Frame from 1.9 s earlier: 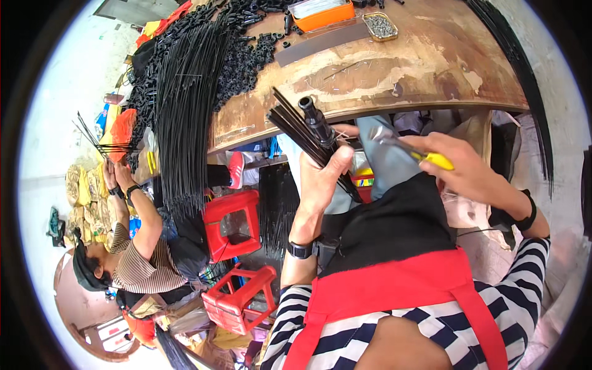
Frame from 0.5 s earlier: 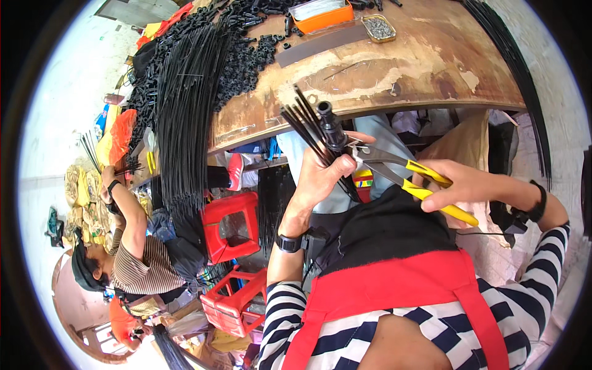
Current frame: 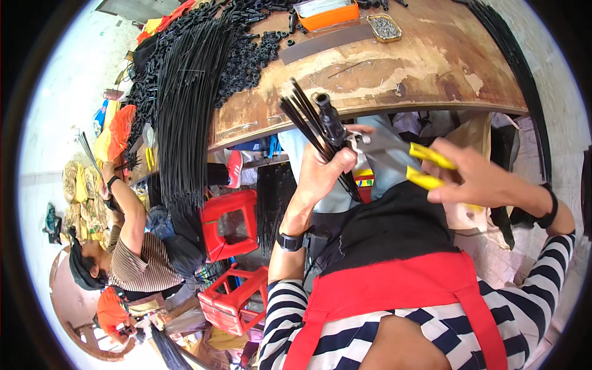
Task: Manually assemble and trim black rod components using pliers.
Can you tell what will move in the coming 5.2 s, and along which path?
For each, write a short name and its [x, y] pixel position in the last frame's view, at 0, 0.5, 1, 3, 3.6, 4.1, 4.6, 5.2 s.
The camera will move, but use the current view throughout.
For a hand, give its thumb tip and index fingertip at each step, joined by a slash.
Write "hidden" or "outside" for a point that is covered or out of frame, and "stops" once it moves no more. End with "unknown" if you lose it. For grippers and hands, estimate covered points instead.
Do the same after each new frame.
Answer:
yellow-handled pliers: [412, 163] [405, 152] [403, 160] [419, 159] [397, 136] [401, 140] stops
bundle of black rods with plastic sleeve: [329, 146] [328, 143] [329, 147] [335, 153] [317, 150] [318, 151] [320, 153] [321, 157]
left hand: [357, 150]/[366, 131] [356, 148]/[364, 132] [352, 151]/[356, 154] [366, 158]/[366, 153] [341, 149]/[338, 153] [345, 149]/[341, 161] [347, 150]/[344, 160] [349, 158]/[345, 163]
right hand: [433, 184]/[427, 156] [430, 173]/[427, 150] [425, 172]/[421, 180] [439, 178]/[456, 181] [430, 143]/[390, 118] [432, 148]/[395, 119] [434, 143]/[395, 119] [430, 138]/[394, 115]

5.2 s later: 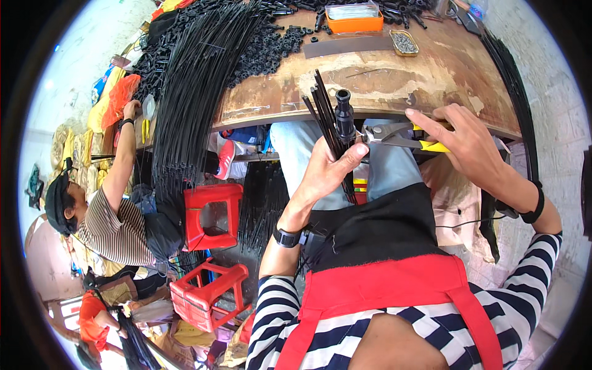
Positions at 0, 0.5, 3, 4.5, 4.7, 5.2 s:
yellow-handled pliers: [416, 136] [418, 166] [398, 173] [395, 32] [400, 20] [413, 16]
bundle of black rods with plastic sleeve: [338, 142] [341, 144] [332, 151] [335, 119] [333, 132] [339, 146]
left hand: [365, 145]/[359, 152] [364, 154]/[359, 155] [351, 157]/[360, 141] [351, 116]/[352, 113] [349, 126]/[350, 121] [360, 142]/[359, 134]
right hand: [438, 139]/[413, 113] [431, 210]/[405, 166] [417, 189]/[402, 194] [410, 47]/[410, 41] [406, 38]/[412, 43] [405, 30]/[404, 32]

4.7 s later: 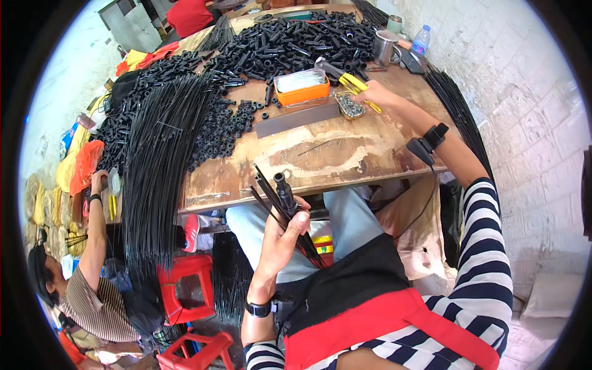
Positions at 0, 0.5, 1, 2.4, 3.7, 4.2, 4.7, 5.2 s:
yellow-handled pliers: [346, 80] [359, 76] [361, 75] [343, 183] [346, 191] [348, 196] [343, 193] [345, 200]
bundle of black rods with plastic sleeve: [292, 220] [299, 234] [290, 222] [299, 233] stops
left hand: [306, 213]/[306, 206] [318, 229]/[317, 220] [304, 213]/[304, 207] [294, 224]/[312, 197] [311, 229]/[317, 197] [308, 226]/[313, 194] stops
right hand: [352, 100]/[358, 103] [351, 92]/[350, 94] [349, 97]/[347, 99] [321, 220]/[316, 216] [325, 222]/[310, 210] [322, 224]/[317, 218] [323, 220]/[315, 217] [319, 224]/[316, 219]

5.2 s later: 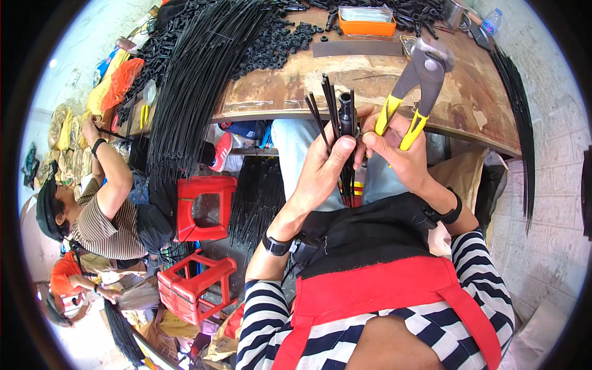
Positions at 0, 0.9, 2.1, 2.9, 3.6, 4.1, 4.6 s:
yellow-handled pliers: [409, 105] [399, 167] [413, 156] [442, 99] stops
bundle of black rods with plastic sleeve: [340, 145] [335, 145] [337, 144] [378, 158] [368, 168] stops
left hand: [355, 136]/[366, 109] [335, 133]/[360, 138] [338, 134]/[368, 136] [249, 134]/[271, 128] [361, 144]/[372, 134] [373, 152]/[361, 146] [368, 164]/[368, 150]
right hand: [369, 137]/[365, 133] [415, 190]/[398, 164] [435, 175]/[414, 148] [426, 187]/[429, 153] [378, 163]/[380, 150] [376, 156]/[384, 141] [389, 166]/[390, 148]

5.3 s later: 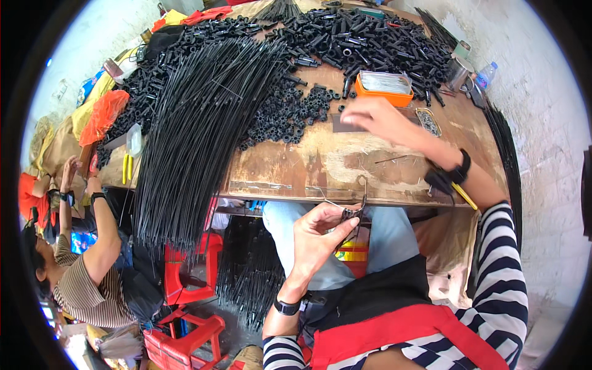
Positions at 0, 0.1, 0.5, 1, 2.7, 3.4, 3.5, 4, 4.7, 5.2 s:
yellow-handled pliers: [453, 186] [453, 186] [453, 186] [453, 186] [453, 186] [453, 186] [453, 186] [453, 186] [448, 169] [450, 228]
bundle of black rods with plastic sleeve: [352, 229] [350, 229] [366, 238] [405, 253] [465, 262] [397, 257] [388, 258] [370, 256] [418, 234] [405, 257]
small black plastic ring cap: [341, 108] [341, 108] [371, 138] [431, 213] [487, 232] [404, 221] [390, 221] [366, 217] [415, 213] [403, 241]
left hand: [354, 222]/[349, 214] [352, 224]/[346, 217] [371, 229]/[365, 222] [414, 238]/[415, 214] [479, 240]/[478, 231] [414, 241]/[403, 214] [403, 241]/[391, 216] [378, 232]/[370, 201] [425, 219]/[423, 211] [417, 246]/[408, 244]
right hand: [350, 125]/[347, 122] [343, 110]/[339, 106] [341, 108]/[335, 104] [442, 217]/[434, 207] [487, 242]/[496, 231] [392, 254]/[387, 242] [382, 255]/[377, 244] [360, 247]/[362, 240] [451, 180]/[461, 166] [434, 258]/[440, 227]

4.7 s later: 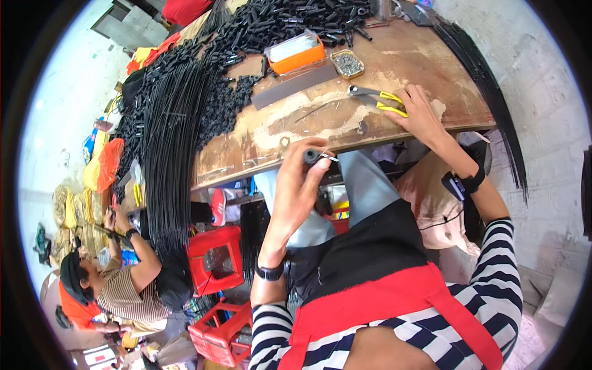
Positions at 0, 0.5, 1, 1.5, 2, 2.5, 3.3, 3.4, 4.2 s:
yellow-handled pliers: [381, 100] [317, 191] [286, 208] [304, 215] [344, 239] [356, 226] [349, 232] [352, 229] [336, 211]
bundle of black rods with plastic sleeve: [321, 176] [313, 202] [275, 221] [282, 219] [301, 225] [302, 211] [300, 208] stops
small black plastic ring cap: [312, 156] [306, 187] [268, 210] [276, 207] [296, 214] [295, 196] [292, 191] stops
left hand: [321, 159]/[323, 152] [318, 188]/[316, 188] [287, 209]/[288, 203] [294, 213]/[292, 180] [317, 222]/[317, 193] [314, 208]/[323, 186] [303, 202]/[317, 177] [304, 203]/[318, 178] [307, 197]/[309, 188]
right hand: [393, 110]/[400, 92] [343, 198]/[336, 163] [339, 199]/[334, 180] [365, 183]/[333, 163] [377, 242]/[371, 210] [390, 232]/[380, 208] [396, 243]/[376, 238] [391, 239]/[375, 227] [373, 210]/[381, 206]

